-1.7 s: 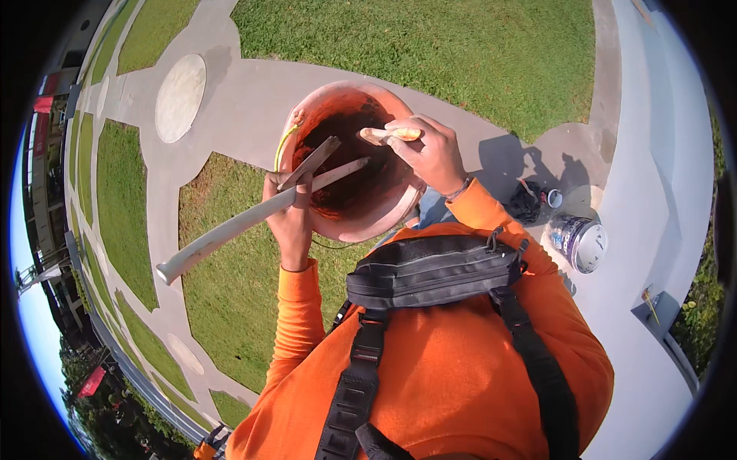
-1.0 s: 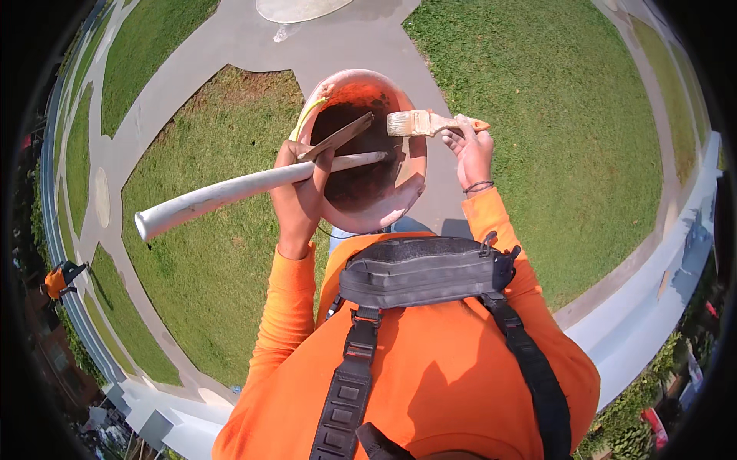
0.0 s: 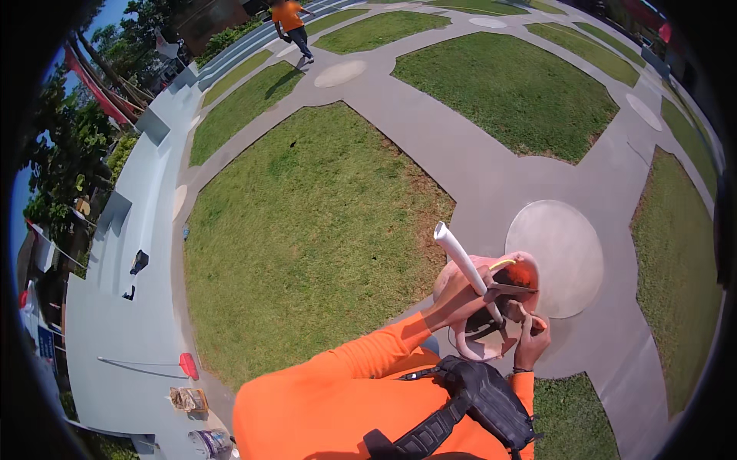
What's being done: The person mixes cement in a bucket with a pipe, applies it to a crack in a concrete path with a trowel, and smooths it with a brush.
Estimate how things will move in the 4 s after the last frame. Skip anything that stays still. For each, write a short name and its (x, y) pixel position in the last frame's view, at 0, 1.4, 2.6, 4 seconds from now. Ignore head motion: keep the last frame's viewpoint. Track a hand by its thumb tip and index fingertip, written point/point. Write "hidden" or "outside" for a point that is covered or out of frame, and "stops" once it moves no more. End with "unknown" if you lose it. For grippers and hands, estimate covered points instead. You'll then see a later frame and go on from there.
orange plastic cement bucket: (489, 305) (564, 134) (565, 86) (622, 81)
white PVC pipe: (470, 270) (545, 122) (545, 75) (609, 68)
paintbrush with orange-tipped handle: (524, 316) (575, 159) (578, 113) (634, 108)
flat metal trowel: (512, 289) (565, 124) (564, 84) (619, 77)
left hand: (499, 294)/(487, 284) (563, 129)/(556, 127) (562, 82)/(557, 85) (618, 76)/(615, 75)
right hand: (527, 315)/(529, 313) (579, 156)/(579, 157) (580, 112)/(580, 114) (639, 109)/(637, 111)

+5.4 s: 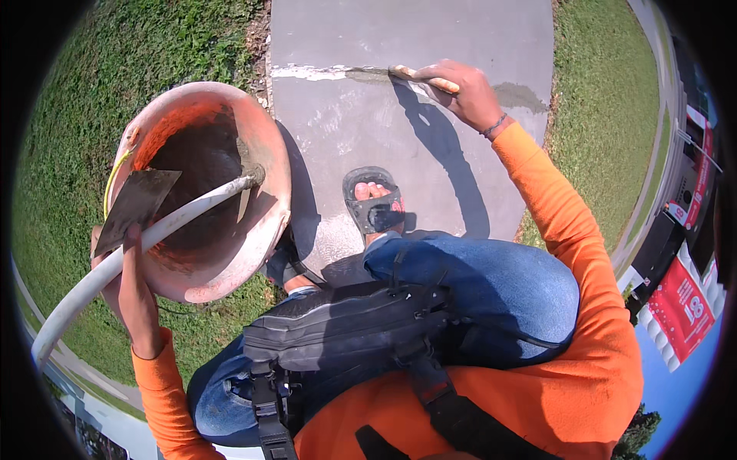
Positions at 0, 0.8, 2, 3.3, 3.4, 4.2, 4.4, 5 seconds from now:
orange plastic cement bucket: (198, 191) (256, 184) (262, 172) (257, 189) (256, 189) (259, 187) (253, 189) (261, 193)
white PVC pipe: (132, 247) (161, 238) (159, 208) (155, 249) (156, 249) (150, 225) (138, 227) (151, 241)
paintbrush with orange-tipped handle: (421, 78) (393, 63) (425, 78) (349, 48) (360, 43) (321, 108) (330, 163) (314, 209)
flat metal trowel: (138, 209) (206, 188) (211, 151) (210, 185) (208, 187) (199, 172) (187, 172) (212, 178)
left hand: (129, 229)/(125, 220) (196, 206)/(180, 222) (194, 179)/(185, 176) (201, 210)/(188, 216) (200, 210)/(186, 217) (192, 193)/(182, 186) (183, 193)/(174, 182) (202, 202)/(191, 206)
right hand: (431, 88)/(420, 75) (397, 72)/(394, 60) (428, 86)/(425, 74) (346, 48)/(346, 37) (362, 45)/(358, 34) (333, 108)/(334, 90) (337, 157)/(336, 141) (322, 212)/(317, 195)

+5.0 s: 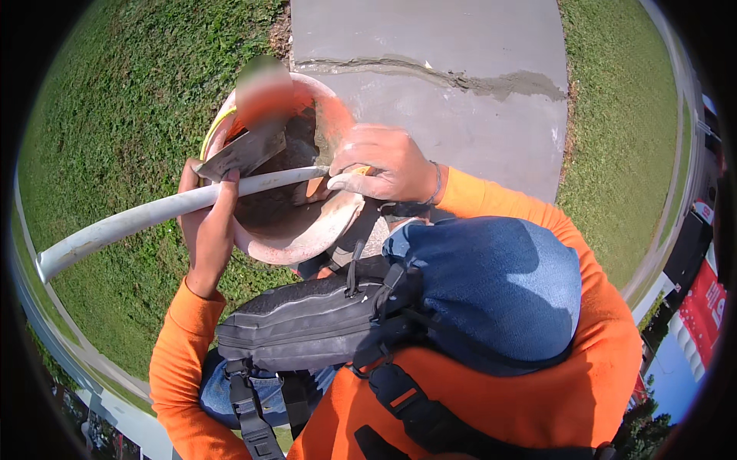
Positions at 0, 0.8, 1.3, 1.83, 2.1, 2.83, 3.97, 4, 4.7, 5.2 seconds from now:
white PVC pipe: (182, 204) (187, 225) (182, 227) (189, 221) (188, 226) (183, 219) (192, 206) stops
flat metal trowel: (242, 153) (321, 106) (277, 137) (296, 139) (276, 128) (288, 140) (452, 76) (456, 75) (465, 82) (443, 76)
left hand: (231, 173)/(221, 178) (252, 184)/(235, 161) (257, 182)/(243, 166) (253, 181)/(240, 168) (252, 185)/(240, 171) (251, 182)/(237, 165) (230, 178)/(217, 164) stops
right hand: (342, 186)/(336, 169) (344, 101)/(323, 77) (300, 136)/(293, 125) (311, 131)/(311, 124) (300, 130)/(295, 121) (305, 131)/(308, 131) (470, 89)/(466, 74) (472, 88)/(469, 73) (481, 92)/(477, 79) (460, 86)/(457, 72)

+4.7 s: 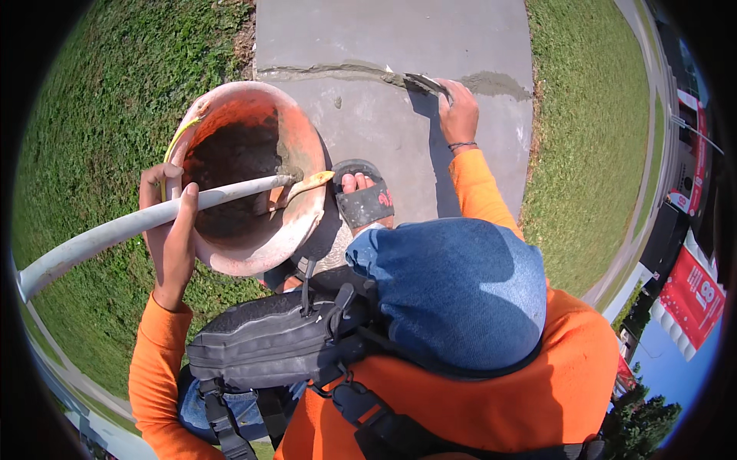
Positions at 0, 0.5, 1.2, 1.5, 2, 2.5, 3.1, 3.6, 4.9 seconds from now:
flat metal trowel: (426, 85) (404, 80) (411, 81) (386, 76) (389, 80) (381, 75) (397, 68) (359, 66) (380, 75)
right hand: (442, 95)/(438, 81) (421, 89)/(418, 75) (415, 91)/(418, 77) (398, 88)/(392, 70) (406, 92)/(401, 80) (396, 83)/(389, 71) (409, 75)/(410, 64) (366, 76)/(372, 62) (387, 76)/(390, 67)

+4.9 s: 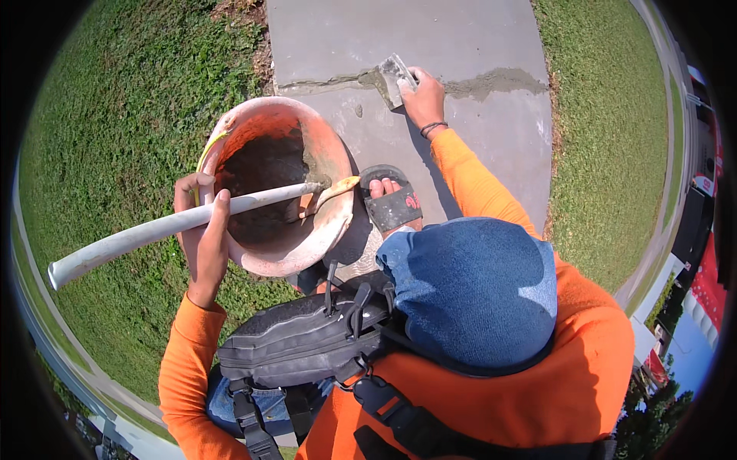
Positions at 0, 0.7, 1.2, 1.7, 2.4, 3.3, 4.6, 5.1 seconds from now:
white PVC pipe: (184, 220) (174, 226) (191, 253) (180, 238) (178, 229) (179, 230) (172, 232) (171, 229)
paintbrush with orange-tipped handle: (324, 197) (311, 201) (315, 208) (312, 204) (316, 199) (318, 197) (305, 208) (310, 202)
flat metal trowel: (396, 80) (323, 118) (272, 153) (293, 156) (354, 81) (350, 78) (287, 156) (302, 137)
left hand: (223, 192)/(210, 180) (229, 194)/(217, 181) (245, 211)/(229, 200) (234, 203)/(221, 188) (220, 201)/(208, 187) (221, 202)/(209, 186) (239, 196)/(225, 181) (228, 196)/(214, 180)
right hand: (402, 80)/(404, 72) (338, 117)/(330, 102) (291, 153)/(297, 153) (298, 151)/(299, 151) (368, 83)/(359, 73) (361, 81)/(357, 72) (301, 148)/(304, 148) (312, 129)/(308, 124)

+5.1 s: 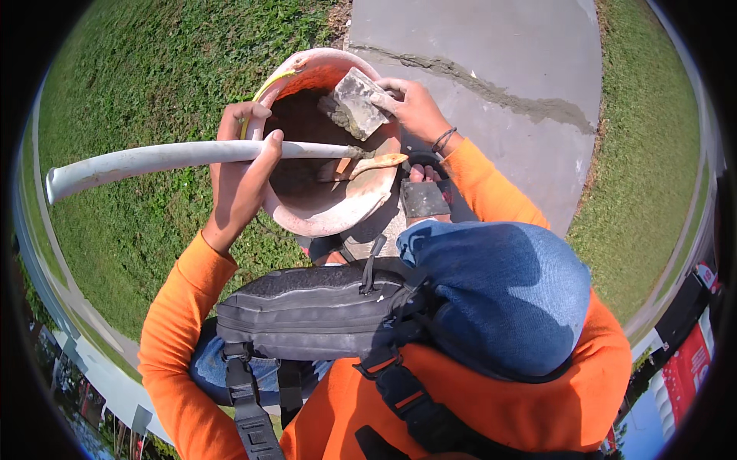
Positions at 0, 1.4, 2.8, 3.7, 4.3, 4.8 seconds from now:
white PVC pipe: (203, 152) (207, 172) (207, 175) (206, 175) (208, 181) (212, 175)
flat metal trowel: (359, 102) (403, 56) (380, 51) (371, 47) stops
left hand: (277, 134)/(267, 114) (272, 147)/(261, 127) stops
right hand: (373, 97)/(369, 92) (418, 62)/(414, 48) (386, 59)/(386, 48) (385, 56)/(384, 45) (384, 50)/(384, 41) (376, 51)/(379, 41)

